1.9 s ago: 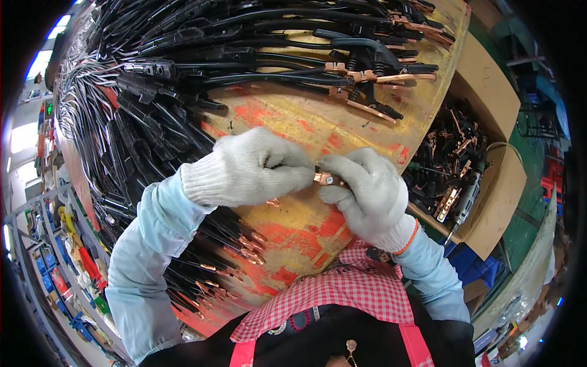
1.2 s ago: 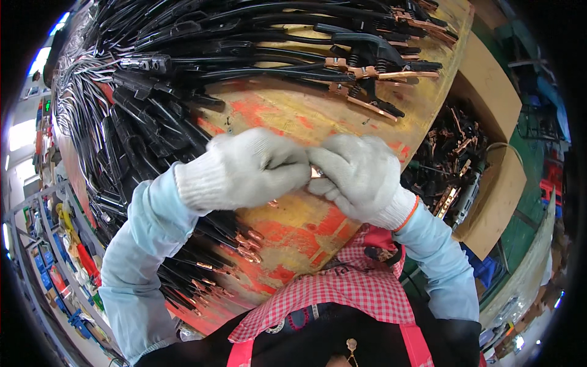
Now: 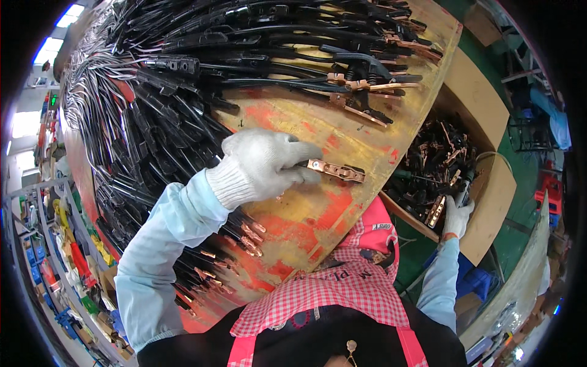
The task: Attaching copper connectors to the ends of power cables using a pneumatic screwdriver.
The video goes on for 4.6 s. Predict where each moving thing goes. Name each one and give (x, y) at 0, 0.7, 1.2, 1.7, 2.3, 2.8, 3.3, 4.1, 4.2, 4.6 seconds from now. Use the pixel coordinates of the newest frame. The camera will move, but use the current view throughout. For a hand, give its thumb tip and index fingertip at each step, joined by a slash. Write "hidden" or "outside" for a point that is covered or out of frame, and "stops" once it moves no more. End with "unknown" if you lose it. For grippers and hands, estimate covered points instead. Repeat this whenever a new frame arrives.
silver pneumatic screwdriver: (463, 191) (507, 129) (452, 94) (372, 107) (515, 142) (467, 200) (462, 196) stops
copper clamp connector with black lever: (337, 171) (345, 145) (336, 146) (342, 150) (348, 152) (372, 121) (382, 90) stops
copper clamp connector with black lever: hidden hidden hidden hidden hidden hidden hidden (484, 152) (466, 142) (358, 173)
black power cable: (298, 163) (309, 146) (309, 148) (313, 150) (310, 146) (328, 114) (314, 83) stops
black power cable: hidden hidden hidden hidden hidden hidden hidden (290, 147) (299, 140) (313, 155)
left hand: (310, 183)/(310, 155) (318, 156)/(305, 143) (317, 162)/(303, 148) (323, 161)/(307, 151) (319, 152)/(311, 140) (332, 126)/(336, 103) (234, 110)/(237, 73) (280, 154)/(280, 144) (287, 148)/(286, 137) (306, 162)/(312, 148)
right hand: (450, 197)/(472, 200) (464, 114)/(439, 88) (416, 116)/(403, 81) (403, 123)/(401, 83) (440, 103)/(419, 78) (455, 201)/(467, 206) (410, 133)/(413, 125) (497, 143)/(482, 132) (473, 128)/(452, 121) (344, 184)/(351, 147)

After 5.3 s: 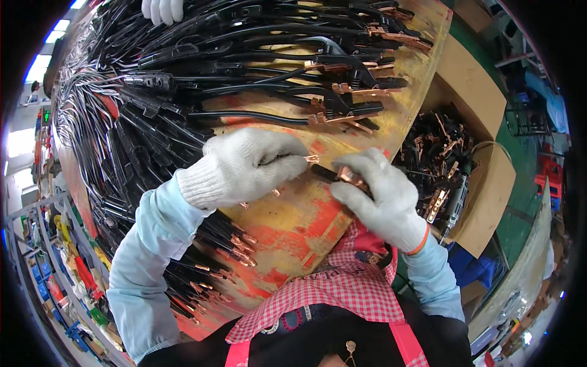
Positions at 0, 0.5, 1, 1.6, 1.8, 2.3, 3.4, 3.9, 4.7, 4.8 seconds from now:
silver pneumatic screwdriver: (459, 197) (459, 197) (459, 197) (459, 197) (459, 197) (459, 197) (471, 130) (455, 141) (448, 163) (475, 132)
copper clamp connector with black lever: (349, 177) (327, 173) (311, 176) (304, 171) (302, 168) (330, 171) (342, 153) (339, 154) (334, 155) (339, 153)
black power cable: (301, 159) (301, 168) (296, 173) (289, 168) (289, 165) (289, 171) (305, 155) (306, 156) (301, 154) (307, 149)
left hand: (298, 167)/(300, 160) (294, 175)/(296, 167) (292, 176)/(287, 179) (272, 176)/(272, 165) (274, 174)/(274, 164) (293, 189)/(292, 153) (309, 165)/(300, 151) (313, 169)/(301, 156) (299, 163)/(299, 149) (303, 154)/(300, 141)
right hand: (337, 191)/(345, 165) (316, 187)/(314, 157) (310, 187)/(305, 165) (301, 183)/(301, 160) (298, 182)/(300, 158) (450, 158)/(471, 147) (446, 114)/(407, 87) (421, 134)/(379, 132) (408, 143)/(372, 151) (421, 127)/(391, 138)

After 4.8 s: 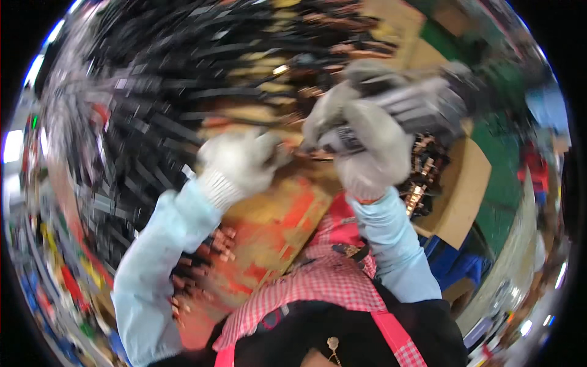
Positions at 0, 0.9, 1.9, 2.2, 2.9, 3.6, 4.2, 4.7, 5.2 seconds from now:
silver pneumatic screwdriver: (417, 108) (424, 189) stops
copper clamp connector with black lever: (310, 152) (323, 96) stops
copper clamp connector with black lever: hidden hidden hidden hidden hidden (276, 168) (272, 171) (271, 210) (295, 194)
black power cable: (278, 149) hidden hidden (251, 107) stops
black power cable: hidden hidden (232, 176) (236, 183) (252, 162) (255, 159) (256, 170) (249, 167) (254, 169)
left hand: (276, 155)/(273, 143) (253, 119)/(264, 85) (219, 177)/(221, 164) (226, 187)/(228, 175) (248, 170)/(253, 158) (251, 168)/(251, 166) (249, 177)/(251, 171) (250, 176)/(246, 169) (246, 171)/(250, 168)
right hand: (368, 112)/(343, 125) (292, 155)/(301, 151) (237, 181)/(249, 172) (263, 204)/(270, 195) (404, 133)/(409, 127) (270, 181)/(273, 159) (266, 184)/(271, 165) (258, 188)/(256, 171) (287, 199)/(283, 174)

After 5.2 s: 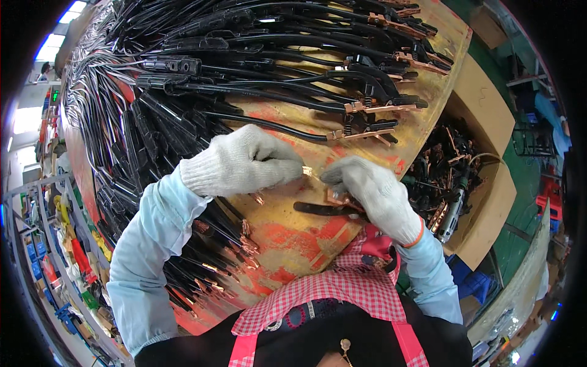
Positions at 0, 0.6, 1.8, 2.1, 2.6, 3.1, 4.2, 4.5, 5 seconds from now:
silver pneumatic screwdriver: (454, 209) (454, 209) (454, 209) (454, 209) (462, 192) (468, 191) (385, 219) (351, 246) (483, 183)
copper clamp connector with black lever: (339, 202) (323, 178) (304, 178) (298, 176) (330, 174) (329, 175) (330, 169) (328, 170) (342, 144)
black power cable: (299, 169) (300, 171) (294, 174) (285, 175) (294, 169) (291, 168) (309, 168) (307, 169) (291, 139)
left hand: (292, 171)/(294, 167) (293, 174)/(293, 170) (289, 183)/(284, 178) (283, 183)/(269, 178) (302, 192)/(303, 154) (303, 182)/(300, 160) (302, 179)/(293, 171) (308, 179)/(294, 171) (308, 140)/(305, 124)
right hand: (331, 206)/(329, 178) (317, 192)/(319, 164) (303, 189)/(305, 169) (302, 190)/(298, 168) (454, 195)/(479, 185) (493, 167)/(481, 154) (383, 182)/(389, 132) (379, 189)/(366, 148) (471, 157)/(463, 148)

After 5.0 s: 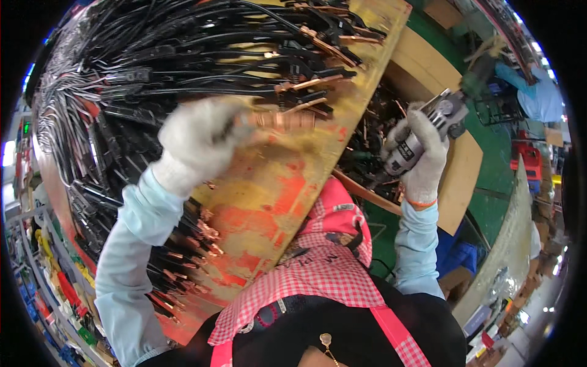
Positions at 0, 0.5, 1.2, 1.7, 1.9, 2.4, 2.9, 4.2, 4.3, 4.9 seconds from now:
silver pneumatic screwdriver: (429, 128) (375, 157) stops
copper clamp connector with black lever: (280, 120) (287, 81) (293, 85) stops
copper clamp connector with black lever: hidden hidden (422, 150) (425, 151) (397, 138) (269, 147) (248, 157) (276, 165) (263, 167) (247, 163)
black power cable: (234, 125) (240, 92) (206, 96) stops
black power cable: hidden hidden (209, 179) (213, 157) (218, 154) (229, 148) (230, 156) (227, 158) (225, 158) (228, 163)
left hand: (248, 122)/(245, 109) (252, 101)/(257, 69) (188, 171)/(186, 165) (195, 154)/(188, 152) (212, 161)/(197, 159) (218, 160)/(227, 144) (220, 162)/(224, 157) (217, 163)/(222, 164) (218, 164)/(222, 166) (218, 168)/(222, 171)
right hand: (418, 114)/(410, 109) (392, 142)/(402, 132) (439, 153)/(429, 146) (441, 143)/(419, 133) (390, 151)/(380, 140) (264, 163)/(267, 134) (244, 170)/(240, 144) (266, 171)/(265, 152) (258, 181)/(258, 156) (246, 178)/(241, 152)

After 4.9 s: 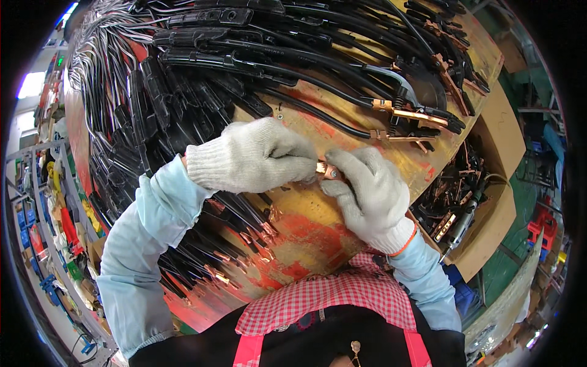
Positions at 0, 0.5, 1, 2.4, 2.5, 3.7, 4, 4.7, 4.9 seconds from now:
silver pneumatic screwdriver: (466, 217) (466, 217) (466, 217) hidden hidden (491, 165) (491, 174) (466, 223) (501, 161)
copper clamp connector with black lever: (334, 172) (327, 172) (319, 173) (339, 169) (342, 168) (345, 151) (342, 150) (353, 155) (352, 154)
black power cable: (313, 166) (310, 170) (305, 171) (299, 158) (301, 157) (313, 148) (316, 148) (324, 148) (320, 144)
left hand: (303, 170)/(301, 171) (303, 174)/(302, 174) (299, 172)/(297, 178) (301, 183)/(299, 150) (303, 183)/(301, 146) (315, 159)/(304, 148) (316, 159)/(304, 151) (315, 159)/(311, 147) (315, 149)/(306, 143)
right hand: (327, 187)/(333, 160) (323, 186)/(328, 158) (319, 186)/(322, 159) (427, 175)/(446, 152) (454, 175)/(472, 159) (423, 124)/(439, 81) (413, 145)/(430, 76) (405, 176)/(426, 127) (435, 123)/(426, 77)

